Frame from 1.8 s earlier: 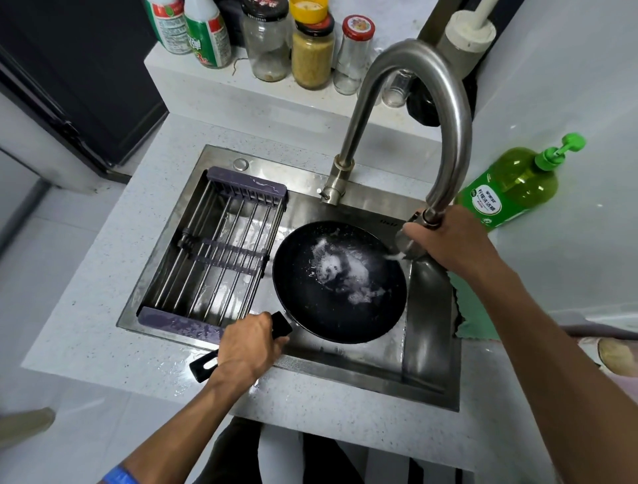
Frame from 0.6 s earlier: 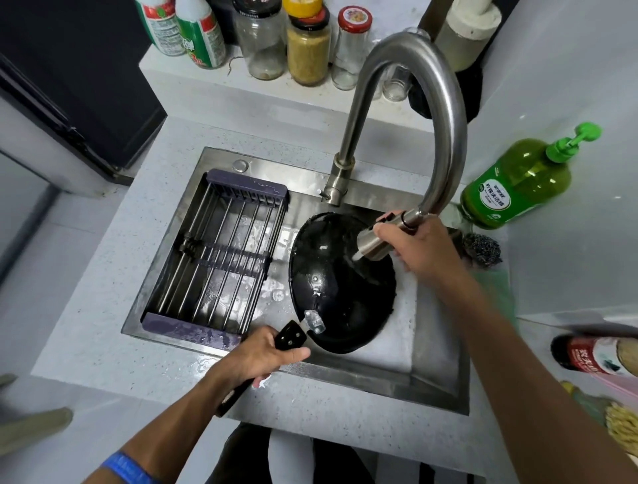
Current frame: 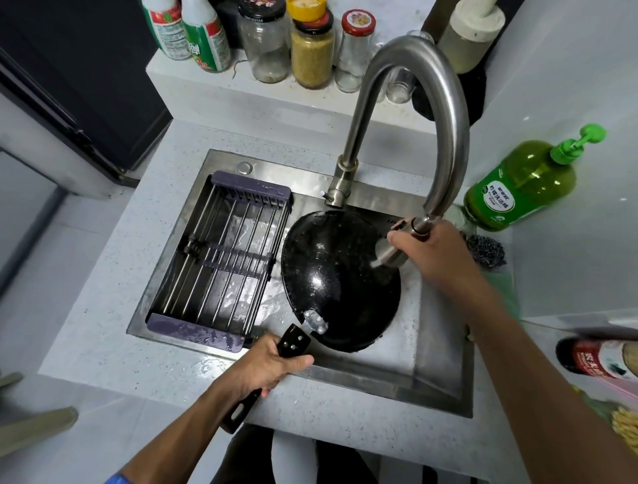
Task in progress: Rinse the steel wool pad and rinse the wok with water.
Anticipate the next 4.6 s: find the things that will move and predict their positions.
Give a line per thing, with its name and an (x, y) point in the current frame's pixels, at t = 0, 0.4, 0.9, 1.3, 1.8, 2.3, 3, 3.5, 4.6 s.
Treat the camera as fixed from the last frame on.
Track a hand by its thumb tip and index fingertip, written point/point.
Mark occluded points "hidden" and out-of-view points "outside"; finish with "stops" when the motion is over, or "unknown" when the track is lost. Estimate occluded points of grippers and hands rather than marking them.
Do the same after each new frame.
black wok with handle: (341, 280) (334, 278) (366, 291) (366, 298) (372, 285) (360, 284) (349, 281) (354, 285) (339, 286)
steel pull-out faucet sprayer: (397, 247) (405, 243) (421, 231) stops
left hand: (314, 363)/(286, 374) (302, 362)/(280, 373) (268, 338)/(276, 324) (262, 339)/(267, 327) (299, 344)/(281, 339) (284, 338)/(262, 336) (274, 331)/(255, 328) (285, 338)/(262, 332) (289, 336)/(278, 328)
right hand: (386, 235)/(400, 256) (397, 229)/(405, 252) (400, 286)/(428, 260) (424, 331)/(418, 318) (341, 306)/(345, 277) (328, 278)/(340, 252) (331, 296)/(333, 269) (349, 268)/(359, 248) (417, 263)/(426, 242)

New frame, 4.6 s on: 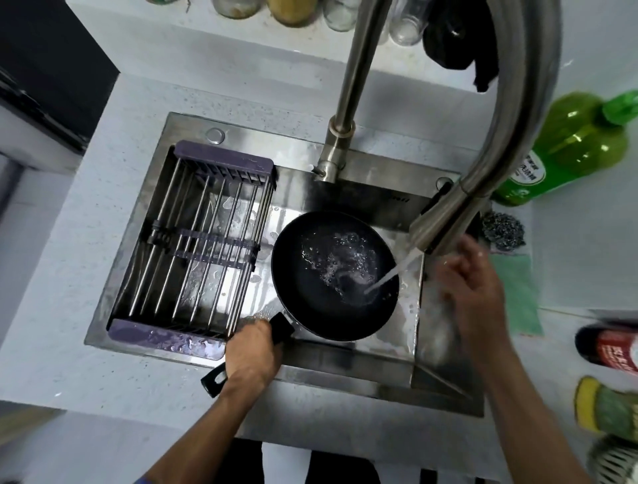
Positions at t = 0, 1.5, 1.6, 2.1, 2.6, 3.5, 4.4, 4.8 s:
black wok with handle: (335, 276) (331, 279) (332, 277) (346, 286) (337, 278) (339, 286) (362, 284) (366, 276)
steel pull-out faucet sprayer: (444, 222) (355, 256) (350, 241) (410, 251) (398, 233) (429, 205) (419, 210) (419, 210)
left hand: (278, 336)/(267, 327) (263, 332)/(258, 318) (266, 330)/(259, 311) (303, 332)/(281, 335) (284, 341)/(260, 360) (301, 348)/(279, 364) (326, 373)/(318, 375) (323, 369)/(316, 367)
right hand: (433, 259)/(444, 232) (345, 250)/(368, 255) (346, 236)/(366, 241) (407, 236)/(408, 254) (399, 222)/(395, 234) (408, 211)/(421, 215) (352, 241)/(366, 220) (424, 288)/(411, 287)

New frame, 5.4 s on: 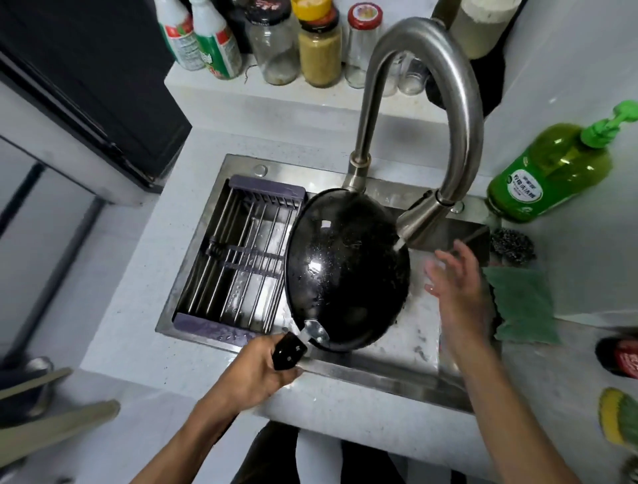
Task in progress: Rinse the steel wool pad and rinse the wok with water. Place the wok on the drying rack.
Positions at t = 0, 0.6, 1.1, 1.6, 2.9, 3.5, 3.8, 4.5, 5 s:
black wok with handle: (347, 269) (258, 234) (173, 222) (160, 198) (158, 210) (207, 239) (212, 244) (210, 250) (210, 250)
steel pull-out faucet sprayer: (422, 218) (390, 234) (324, 227) (265, 200) (269, 239) (317, 227) (315, 234) (320, 231) (360, 226)
left hand: (285, 360)/(294, 350) (212, 367)/(196, 362) (184, 328)/(172, 327) (172, 294)/(151, 298) (168, 307)/(146, 311) (202, 339)/(192, 337) (206, 335)/(201, 324) (284, 326)/(295, 308) (289, 298)/(298, 284)
right hand: (426, 256)/(448, 236) (379, 217)/(387, 237) (312, 215)/(310, 224) (253, 188)/(248, 196) (255, 232)/(259, 242) (311, 223)/(301, 223) (308, 228)/(299, 227) (313, 227)/(305, 226) (352, 221)/(348, 214)

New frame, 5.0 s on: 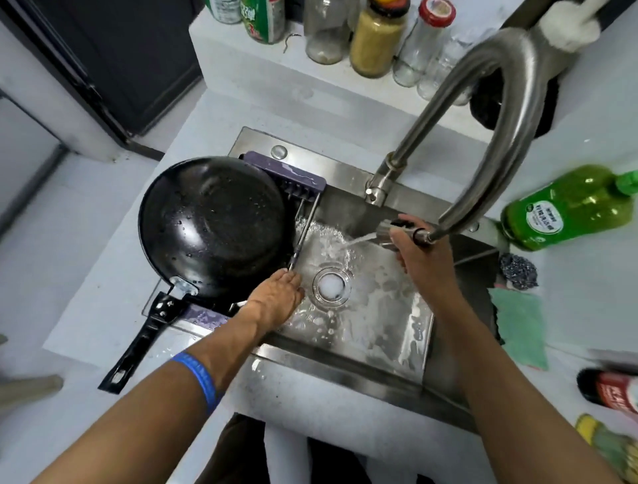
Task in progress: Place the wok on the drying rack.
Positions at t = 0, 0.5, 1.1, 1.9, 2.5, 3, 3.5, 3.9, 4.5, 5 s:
steel pull-out faucet sprayer: (396, 233) (471, 245) (494, 277) (446, 299) (477, 308) (413, 268) (405, 262) (401, 263) (399, 257) (398, 258)
left hand: (298, 296)/(307, 281) (306, 352)/(307, 351) (310, 354)/(309, 351) (306, 351)/(306, 350) (310, 356)/(308, 353) (305, 356)/(304, 349) (271, 398)/(261, 311) (269, 396)/(243, 311) (270, 396)/(246, 309) (265, 390)/(249, 309)
right hand: (395, 228)/(391, 219) (460, 239)/(458, 242) (484, 263)/(499, 280) (434, 285)/(455, 307) (455, 291)/(475, 310) (408, 260)/(406, 269) (402, 256)/(400, 261) (395, 258)/(393, 262) (396, 254)/(391, 254) (393, 253)/(391, 252)

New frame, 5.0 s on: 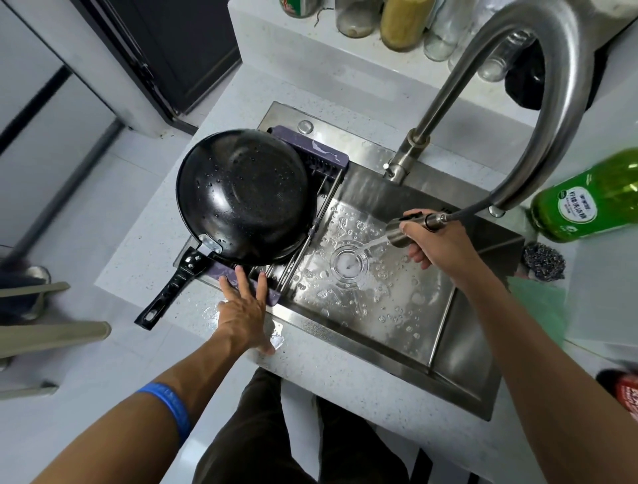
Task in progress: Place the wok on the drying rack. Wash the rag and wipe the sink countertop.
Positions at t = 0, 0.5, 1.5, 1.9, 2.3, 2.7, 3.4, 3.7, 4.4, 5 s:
steel pull-out faucet sprayer: (407, 230) (407, 233) (420, 201) (479, 220) (490, 248) (466, 272) (467, 217) (478, 231) stops
green and pink rag: (539, 307) (539, 307) (539, 307) (539, 307) (539, 307) (539, 307) (539, 307) (539, 307) (497, 299) (467, 272)
left hand: (273, 343)/(264, 270) (273, 344)/(264, 269) (260, 326)/(263, 270) (269, 335)/(262, 271) (273, 338)/(262, 272) (267, 338)/(262, 272) (336, 341)/(332, 309) (378, 359)/(368, 336) (415, 296)/(425, 302) (427, 275)/(440, 280)
right hand: (402, 224)/(400, 223) (403, 227)/(398, 228) (416, 202)/(419, 185) (467, 219)/(467, 229) (476, 239)/(490, 241) (452, 261)/(458, 274) (448, 218)/(462, 223) (484, 233)/(485, 223) (465, 298)/(459, 293) (426, 265)/(430, 268)

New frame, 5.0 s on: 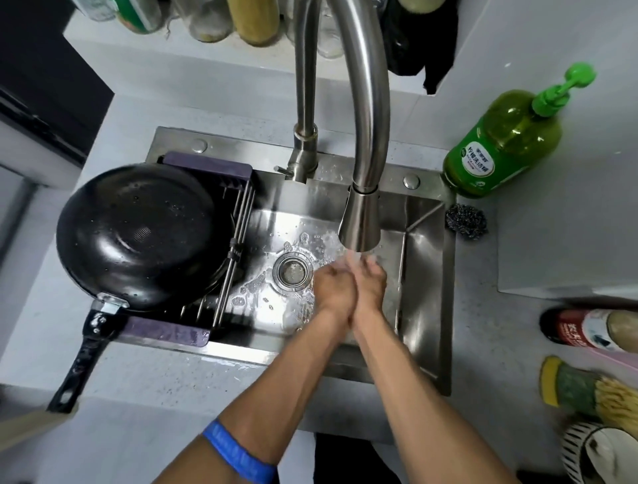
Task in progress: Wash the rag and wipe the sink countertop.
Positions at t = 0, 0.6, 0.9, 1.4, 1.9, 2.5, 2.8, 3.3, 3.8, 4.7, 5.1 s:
green and pink rag: (351, 269) (354, 264) (348, 273) (340, 272) (345, 265) (299, 273) (279, 282) (227, 279) (249, 319) (458, 416) (443, 404)
left hand: (347, 270)/(360, 272) (369, 252)/(370, 271) (329, 242)/(353, 253) (330, 255)/(347, 264) (344, 257)/(360, 265) (298, 254)/(313, 247) (269, 271)/(282, 275) (215, 257)/(221, 258) (245, 364)/(258, 284) (405, 431)/(409, 412) (346, 405)/(358, 397)
right hand: (347, 259)/(348, 263) (364, 248)/(340, 256) (333, 260)/(342, 246) (333, 261)/(338, 253) (347, 255)/(338, 261) (301, 251)/(293, 254) (286, 248)/(281, 263) (238, 279)/(244, 262) (286, 310)/(277, 311) (427, 416)/(444, 395) (414, 389)/(436, 365)

